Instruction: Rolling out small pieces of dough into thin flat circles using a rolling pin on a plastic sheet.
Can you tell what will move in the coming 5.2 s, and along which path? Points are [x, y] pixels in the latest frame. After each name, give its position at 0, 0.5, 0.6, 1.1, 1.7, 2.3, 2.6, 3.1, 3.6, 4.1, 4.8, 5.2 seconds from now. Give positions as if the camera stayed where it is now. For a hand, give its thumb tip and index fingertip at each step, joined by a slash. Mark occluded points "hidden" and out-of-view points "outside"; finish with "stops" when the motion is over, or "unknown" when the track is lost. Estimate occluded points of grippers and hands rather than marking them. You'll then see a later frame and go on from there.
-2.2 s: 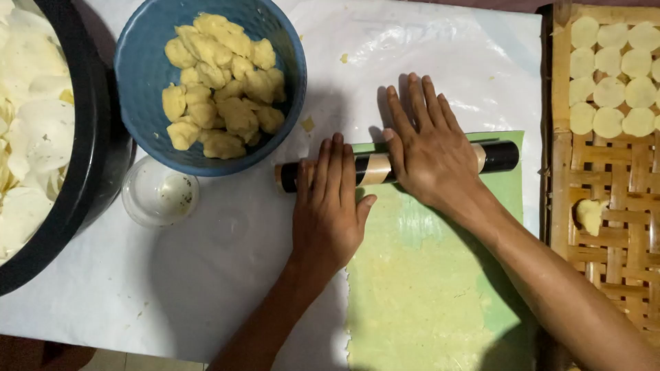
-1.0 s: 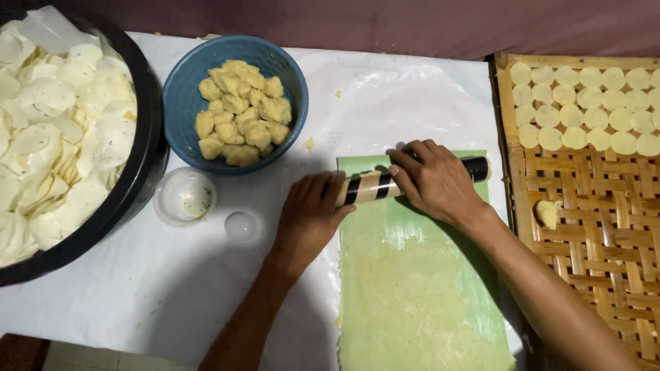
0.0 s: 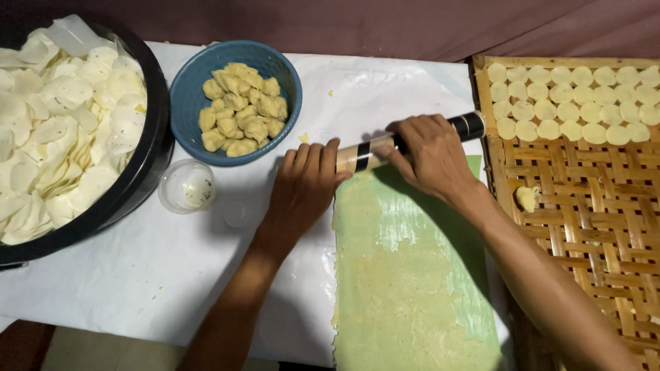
black-striped rolling pin: [386, 148] [376, 247] [375, 247] [363, 224] [357, 177] [369, 201] [365, 182] [373, 165] [376, 148] [359, 145] [331, 159] [331, 159]
green plastic sheet: [415, 270] [415, 270] [415, 270] [415, 270] [415, 270] [415, 270] [415, 270] [415, 270] [415, 270] [409, 256] [413, 221] [413, 221]
small lump of yellow dough: [527, 198] [527, 198] [527, 198] [527, 198] [527, 198] [527, 198] [527, 198] [527, 198] [527, 198] [527, 198] [530, 196] [534, 186]
left hand: [355, 177]/[336, 141] [348, 271]/[331, 245] [346, 268]/[331, 247] [337, 238]/[329, 213] [340, 187]/[324, 151] [350, 236]/[335, 192] [349, 187]/[326, 152] [356, 155]/[333, 119] [345, 167]/[335, 132] [316, 133]/[309, 132] [280, 157]/[283, 151] [287, 163]/[285, 153]
right hand: [385, 147]/[394, 135] [365, 178]/[366, 169] [365, 185]/[363, 182] [379, 225]/[382, 211] [358, 182]/[363, 145] [377, 221]/[376, 185] [364, 187]/[371, 147] [373, 154]/[381, 114] [398, 138]/[404, 131] [415, 159]/[433, 152] [522, 196]/[546, 208] [543, 186]/[546, 193]

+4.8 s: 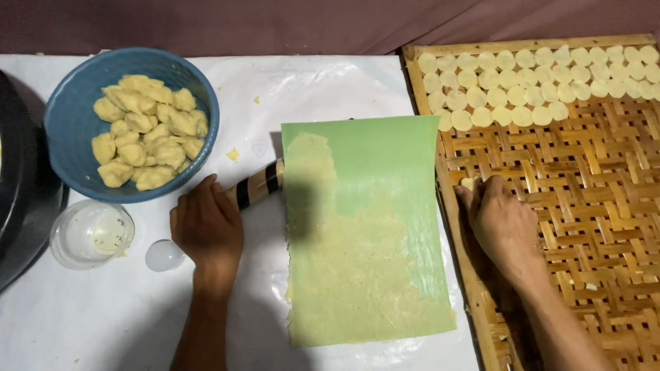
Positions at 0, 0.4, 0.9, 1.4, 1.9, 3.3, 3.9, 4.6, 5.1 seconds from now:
black-striped rolling pin: [270, 178] [270, 179] [272, 179] [270, 177] [272, 176] [231, 104] [249, 101] [309, 181] [312, 196]
small lump of yellow dough: [470, 185] [472, 176] [468, 172] [469, 183] [490, 162] [461, 163] stops
tiny pinch of dough: hidden hidden hidden hidden [488, 227] [305, 190] [287, 201] hidden hidden
left hand: [211, 185]/[215, 177] [221, 190]/[218, 179] [223, 192]/[218, 181] [222, 195]/[222, 184] [244, 191]/[228, 184] [228, 189]/[221, 190] [240, 187]/[229, 183] [279, 219]/[264, 188] [285, 210]/[264, 177]
right hand: [463, 187]/[485, 195] [479, 174]/[483, 180] [483, 165]/[491, 146] [502, 222]/[475, 184] [487, 220]/[500, 158] [304, 193]/[302, 184] [287, 216]/[285, 211] [332, 200]/[325, 178] [315, 204]/[313, 162]

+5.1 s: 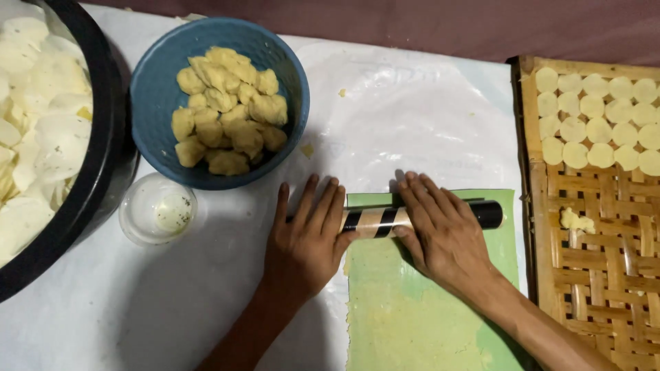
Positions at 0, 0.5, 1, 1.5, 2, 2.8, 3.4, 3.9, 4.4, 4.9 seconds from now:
black-striped rolling pin: [392, 221] [392, 220] [396, 232] [388, 230] [397, 224] [397, 182] [385, 155] [370, 149] stops
left hand: [363, 233]/[344, 190] [358, 230]/[345, 187] [364, 241]/[343, 194] [355, 245]/[342, 208] [371, 234]/[349, 191] [374, 149]/[350, 117] [346, 147]/[333, 130] [331, 136]/[320, 130] stops
right hand: [390, 227]/[397, 181] [396, 233]/[401, 188] [400, 242]/[405, 199] [392, 243]/[397, 206] [389, 237]/[398, 191] [391, 154]/[400, 123] [388, 173]/[401, 175] [358, 187]/[359, 189] [355, 176]/[356, 192] [342, 220]/[350, 209]

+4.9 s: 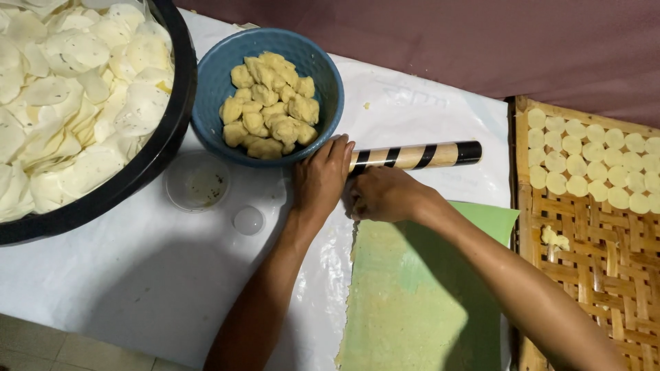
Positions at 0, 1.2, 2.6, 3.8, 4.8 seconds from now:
black-striped rolling pin: [388, 160] [388, 159] [412, 159] [403, 210] [395, 188]
left hand: [355, 144]/[347, 136] [354, 142]/[346, 137] [387, 180]/[381, 142] [382, 225]/[380, 196] [389, 175]/[363, 145]
right hand: [352, 220]/[359, 212] [344, 253]/[350, 252] [430, 215]/[427, 207] [448, 200]/[458, 164] [428, 160]/[431, 132]

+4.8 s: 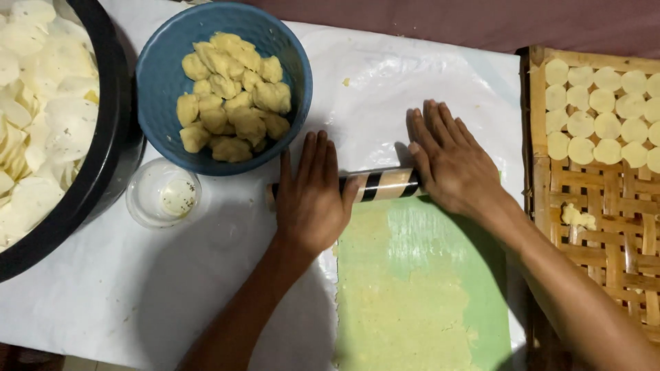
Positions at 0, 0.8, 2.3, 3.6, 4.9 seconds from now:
black-striped rolling pin: [376, 185] [383, 173] [376, 201] [373, 218] [395, 257]
left hand: [365, 175]/[333, 144] [365, 202]/[343, 164] [362, 192]/[337, 154] [356, 195]/[329, 162] [382, 291]/[353, 246]
right hand: [410, 149]/[414, 115] [420, 143]/[420, 129] [409, 191]/[403, 156] [390, 193]/[399, 150] [420, 278]/[423, 236]

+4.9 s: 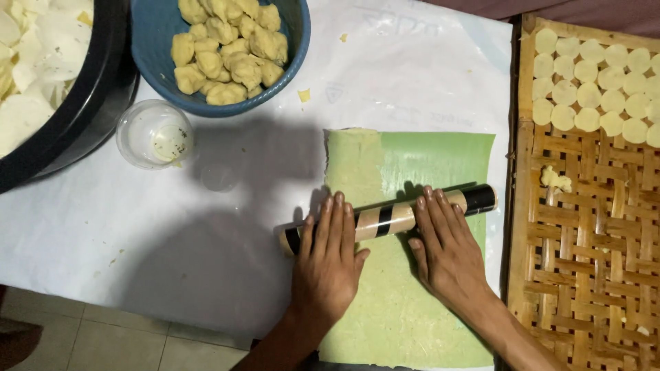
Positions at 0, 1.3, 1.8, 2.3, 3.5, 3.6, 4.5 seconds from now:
black-striped rolling pin: [389, 218] [430, 56] [385, 69] [379, 63] [381, 73] [380, 74] [386, 71]
small lump of yellow dough: [556, 180] [556, 180] [568, 196] [461, 210] [414, 214] [412, 214] [452, 210]
left hand: [373, 251]/[349, 205] [368, 126]/[355, 84] [348, 122]/[349, 98] [348, 115]/[350, 95] [354, 118]/[355, 105] [358, 119]/[357, 106] [353, 114]/[353, 102]
right hand: [412, 239]/[418, 199] [472, 299]/[505, 251] [562, 201]/[567, 201] [455, 227]/[466, 201] [413, 228]/[421, 225] [411, 232]/[414, 225] [449, 233]/[452, 214]

